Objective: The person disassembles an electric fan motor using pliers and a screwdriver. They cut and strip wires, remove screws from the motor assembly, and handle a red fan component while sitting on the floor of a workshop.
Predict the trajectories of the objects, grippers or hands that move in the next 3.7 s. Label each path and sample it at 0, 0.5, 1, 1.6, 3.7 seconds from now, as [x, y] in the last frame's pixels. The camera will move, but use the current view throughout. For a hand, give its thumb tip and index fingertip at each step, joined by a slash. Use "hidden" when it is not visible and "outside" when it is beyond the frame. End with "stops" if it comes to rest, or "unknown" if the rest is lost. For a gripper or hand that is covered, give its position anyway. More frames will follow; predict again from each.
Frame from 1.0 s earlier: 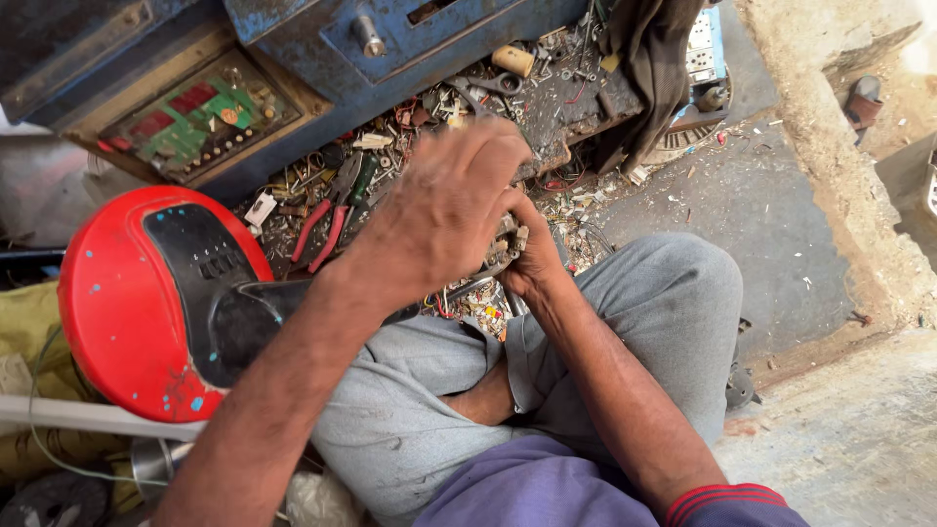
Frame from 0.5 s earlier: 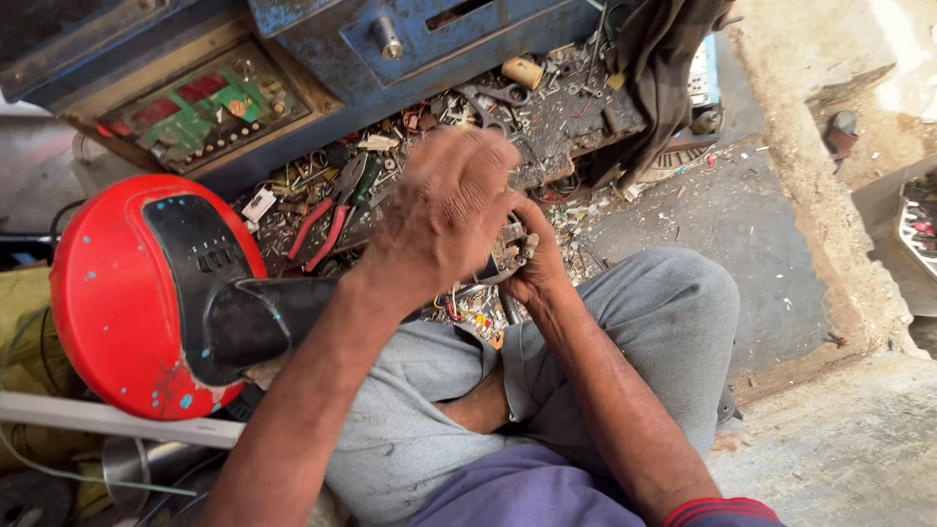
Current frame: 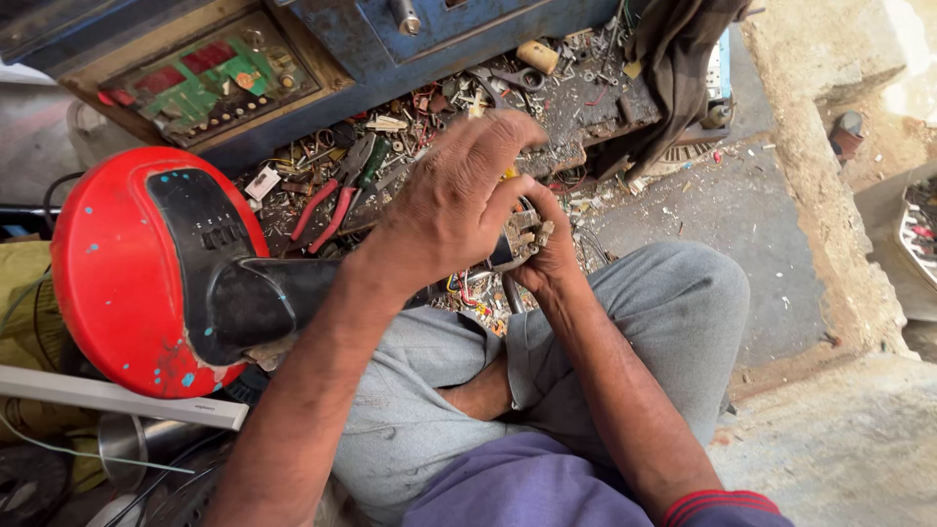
metal fan motor: [523, 237] [521, 235] [521, 237] [513, 237] [504, 228]
left hand: [536, 188]/[514, 137] [535, 187]/[525, 131] [527, 176]/[512, 125] [537, 175]/[509, 105] outside
right hand: [534, 177]/[499, 183] [527, 179]/[497, 182] [527, 179]/[489, 181] [526, 178]/[481, 178] [529, 180]/[476, 186]

